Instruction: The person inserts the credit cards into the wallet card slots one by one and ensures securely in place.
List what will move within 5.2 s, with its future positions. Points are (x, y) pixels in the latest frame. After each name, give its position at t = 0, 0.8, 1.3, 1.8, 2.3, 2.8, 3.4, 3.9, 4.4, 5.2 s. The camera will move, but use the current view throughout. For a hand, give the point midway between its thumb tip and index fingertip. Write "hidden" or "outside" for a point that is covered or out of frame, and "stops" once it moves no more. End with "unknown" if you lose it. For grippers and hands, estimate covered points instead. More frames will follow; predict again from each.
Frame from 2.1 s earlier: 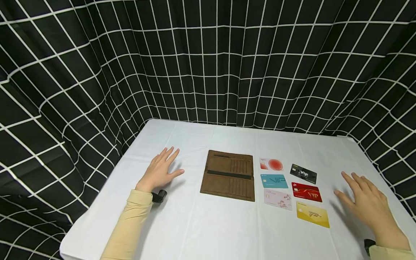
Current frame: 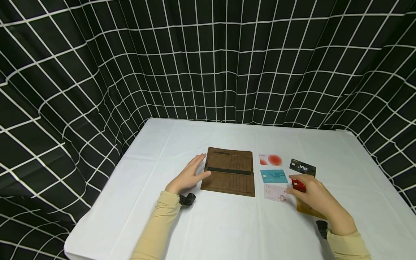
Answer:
pale pink floral card: (278, 193) (278, 193) (278, 193) (278, 193) (278, 193) (279, 193) (278, 193) (279, 195) (276, 186) (252, 179)
left hand: (211, 163) (217, 168) (217, 171) unknown
right hand: (292, 185) (285, 193) (285, 194) (287, 196) (288, 197) (289, 197) (289, 196) (290, 193) (288, 183) (264, 177)

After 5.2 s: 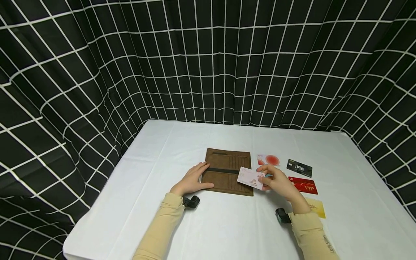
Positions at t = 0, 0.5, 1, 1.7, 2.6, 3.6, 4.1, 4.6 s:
pale pink floral card: (251, 178) (243, 178) (240, 181) (240, 183) (235, 181) stops
right hand: (262, 176) (253, 175) (250, 177) (248, 179) (240, 177) (245, 177) (246, 183) (241, 184)

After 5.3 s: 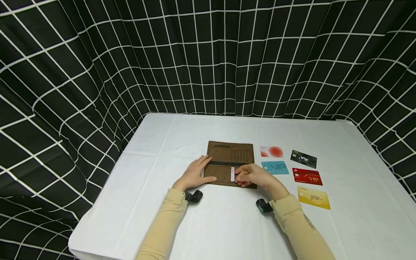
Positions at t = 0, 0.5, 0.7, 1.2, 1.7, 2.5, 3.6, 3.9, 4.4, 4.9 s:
right hand: (240, 177) (239, 176) (239, 176) (238, 176) (241, 174) (265, 174) (314, 180) (323, 183) (329, 188) (329, 193)

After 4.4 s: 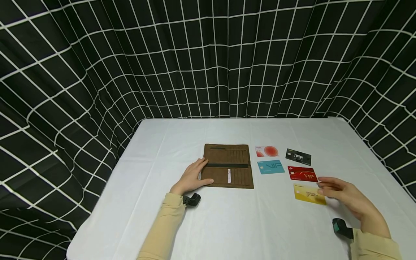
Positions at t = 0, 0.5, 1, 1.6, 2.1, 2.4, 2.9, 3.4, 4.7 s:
yellow VIP card: (310, 194) (310, 194) (310, 194) (310, 195) (308, 194) (304, 194) (300, 189) (291, 183) (256, 176)
right hand: (323, 184) (324, 189) (321, 194) (323, 194) (323, 192) (320, 191) (316, 187) (306, 180) (272, 172)

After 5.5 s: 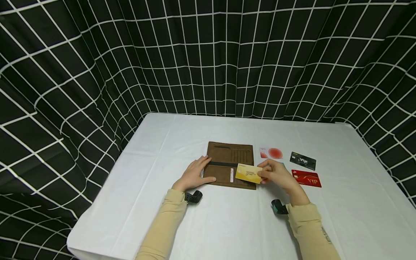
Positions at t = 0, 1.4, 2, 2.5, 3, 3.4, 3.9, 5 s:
yellow VIP card: (249, 173) (246, 175) (245, 177) (244, 175) (244, 175) (243, 175) (240, 175) (237, 175)
right hand: (263, 171) (260, 173) (257, 173) (258, 171) (256, 171) (253, 171) (248, 171) (244, 170)

